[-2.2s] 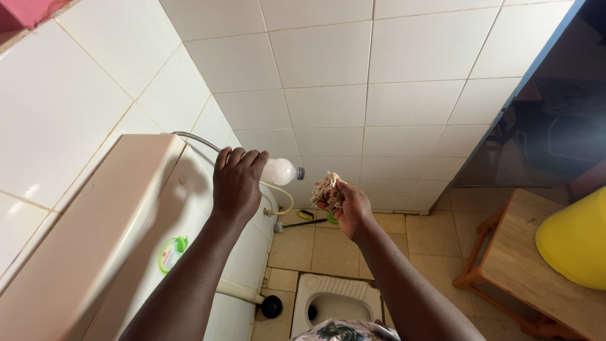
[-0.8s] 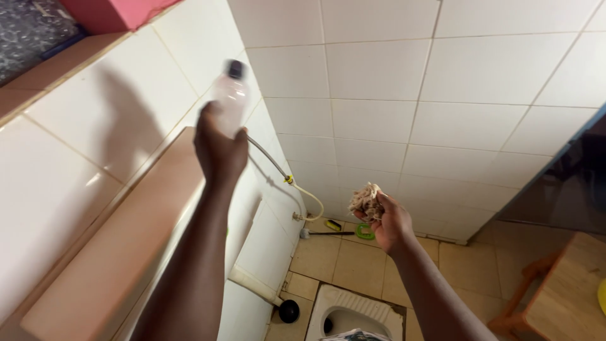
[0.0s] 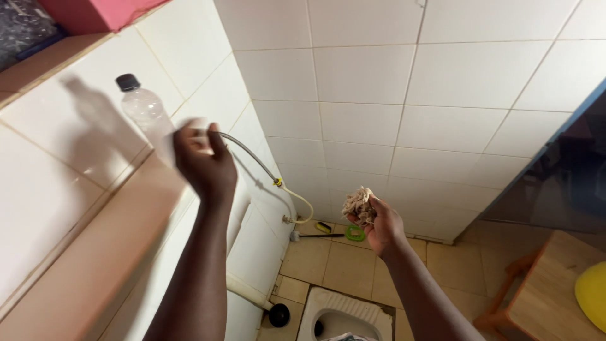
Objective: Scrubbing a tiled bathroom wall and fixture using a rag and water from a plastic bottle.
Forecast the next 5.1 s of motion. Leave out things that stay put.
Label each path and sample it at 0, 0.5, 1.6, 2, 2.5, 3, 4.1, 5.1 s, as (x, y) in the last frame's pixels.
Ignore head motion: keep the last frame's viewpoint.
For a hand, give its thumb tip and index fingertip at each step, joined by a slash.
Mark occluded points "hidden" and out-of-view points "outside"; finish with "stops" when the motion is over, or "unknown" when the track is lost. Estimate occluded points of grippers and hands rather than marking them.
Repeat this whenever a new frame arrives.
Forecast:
beige stringy rag: (359, 207) (399, 193) (455, 166) (451, 144) (446, 140) (455, 126) (440, 133) (400, 119)
left hand: (215, 126)/(198, 120) (387, 174)/(372, 166) (454, 154)/(444, 154) (460, 132)/(442, 136) (442, 132)/(443, 134) (455, 115)/(453, 121) (439, 119)/(435, 124) (399, 90)/(409, 32)
right hand: (374, 195)/(361, 196) (414, 182)/(400, 181) (471, 165)/(456, 162) (450, 143)/(450, 146) (463, 129)/(448, 129) (468, 124)/(459, 125) (442, 129)/(440, 129) (398, 123)/(402, 116)

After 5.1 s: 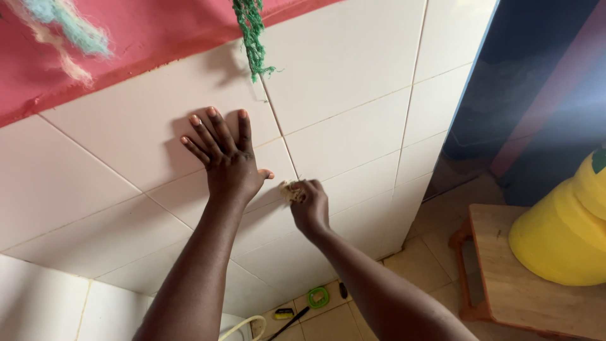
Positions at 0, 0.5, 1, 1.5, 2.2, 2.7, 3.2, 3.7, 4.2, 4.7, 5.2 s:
beige stringy rag: (294, 192) (293, 178) (287, 166) (291, 154) (307, 181) (324, 154) (341, 122) (343, 122) (304, 177) (295, 196) (326, 159)
right hand: (295, 199)/(294, 188) (292, 184)/(289, 172) (289, 169)/(284, 158) (287, 159)/(283, 147) (307, 186)/(302, 176) (321, 157)/(316, 154) (339, 125)/(342, 118) (346, 126)/(349, 118) (302, 181)/(294, 174) (297, 203)/(292, 193) (327, 165)/(324, 155)

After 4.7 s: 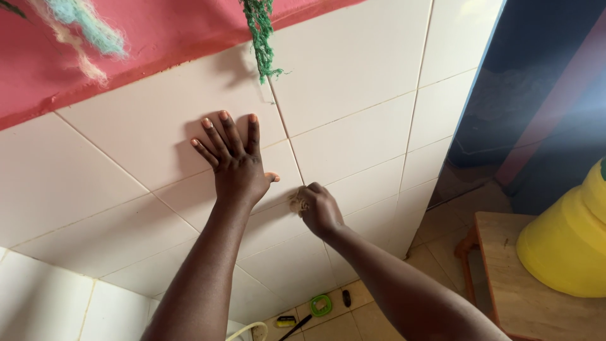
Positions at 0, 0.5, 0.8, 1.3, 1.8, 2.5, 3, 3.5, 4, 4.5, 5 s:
beige stringy rag: (299, 201) (331, 165) (357, 118) (353, 124) (357, 138) (373, 129) (342, 167) (382, 111) (405, 97) (394, 147) (380, 161)
left hand: (278, 176)/(251, 114) (277, 177)/(248, 116) (286, 169)/(253, 109) (302, 154)/(280, 79) (303, 154)/(275, 84) (306, 154)/(275, 83) (303, 156)/(275, 86) (304, 157)/(275, 88) stops
right hand: (301, 207)/(296, 198) (332, 170)/(329, 160) (358, 126)/(356, 115) (351, 131)/(348, 123) (353, 138)/(348, 135) (372, 130)/(370, 134) (345, 169)/(338, 162) (382, 116)/(379, 110) (399, 102)/(398, 98) (397, 153)/(395, 150) (381, 163)/(380, 159)

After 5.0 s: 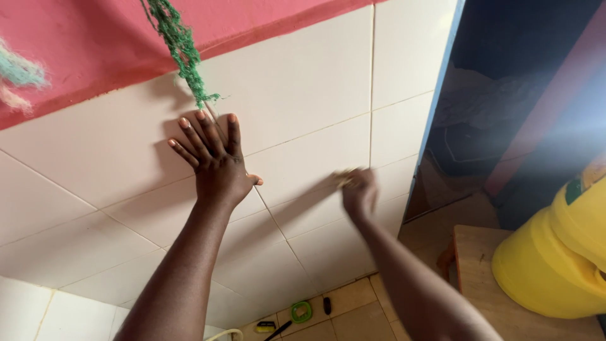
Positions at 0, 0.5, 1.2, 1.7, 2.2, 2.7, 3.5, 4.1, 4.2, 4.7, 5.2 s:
beige stringy rag: (347, 179) (347, 148) (329, 152) (329, 134) (286, 174) (273, 210) (278, 192) (292, 208) (303, 178) (303, 201) (334, 164)
left hand: (261, 179)/(228, 113) (259, 181)/(233, 115) (261, 184)/(234, 117) (259, 183)/(238, 120) (256, 181)/(236, 124) (248, 187)/(227, 125) stops
right hand: (348, 181)/(347, 177) (348, 156)/(350, 149) (341, 150)/(342, 148) (326, 140)/(334, 133) (293, 179)/(285, 173) (276, 216)/(270, 208) (277, 197)/(269, 192) (290, 209)/(284, 203) (300, 185)/(298, 180) (304, 200)/(298, 198) (330, 166)/(329, 163)

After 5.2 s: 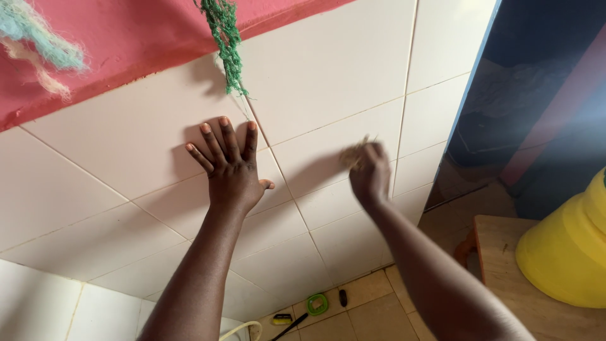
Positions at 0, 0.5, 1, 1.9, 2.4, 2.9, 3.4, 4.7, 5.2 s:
beige stringy rag: (355, 155) (387, 144) (295, 203) (334, 226) (327, 229) (319, 228) (320, 232) (284, 209) (375, 200)
left hand: (273, 184)/(250, 122) (273, 184)/(251, 122) (274, 185)/(253, 122) (310, 207)/(298, 206) (315, 219)/(317, 210) (304, 206)/(307, 206) (311, 223)/(309, 221) (271, 193)/(274, 193) (372, 184)/(375, 183)
right hand: (351, 157)/(349, 154) (384, 147)/(390, 143) (296, 207)/(296, 203) (344, 222)/(332, 211) (337, 218)/(321, 215) (325, 221)/(317, 217) (321, 226)/(316, 221) (298, 211)/(287, 208) (385, 194)/(383, 193)

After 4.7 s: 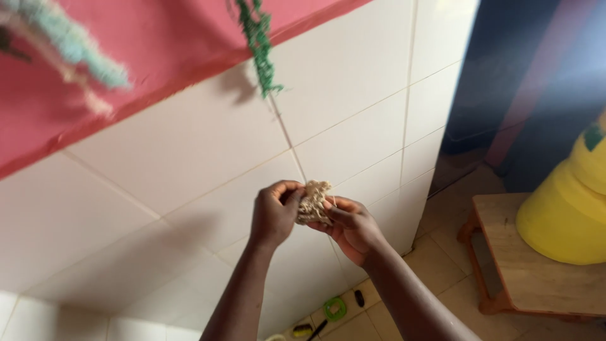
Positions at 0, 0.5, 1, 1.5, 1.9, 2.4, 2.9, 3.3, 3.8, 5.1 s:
beige stringy rag: (314, 203) (399, 185) (454, 157) (456, 155) (447, 149) (399, 119) (422, 88) (439, 74) (401, 99) (398, 105)
left hand: (301, 189)/(302, 189) (394, 171)/(395, 169) (408, 128)/(402, 109) (367, 125)/(364, 43) (377, 115)/(373, 25) (377, 112)/(364, 25) (371, 111)/(367, 21) (368, 107)/(366, 16) (370, 109)/(366, 20) (366, 108)/(356, 21)
right hand: (329, 203)/(316, 202) (408, 177)/(405, 177) (460, 147)/(460, 150) (462, 148)/(461, 148) (451, 141)/(452, 141) (406, 122)/(405, 119) (426, 91)/(425, 91) (449, 73)/(450, 69) (403, 102)/(402, 97) (398, 111)/(394, 107)

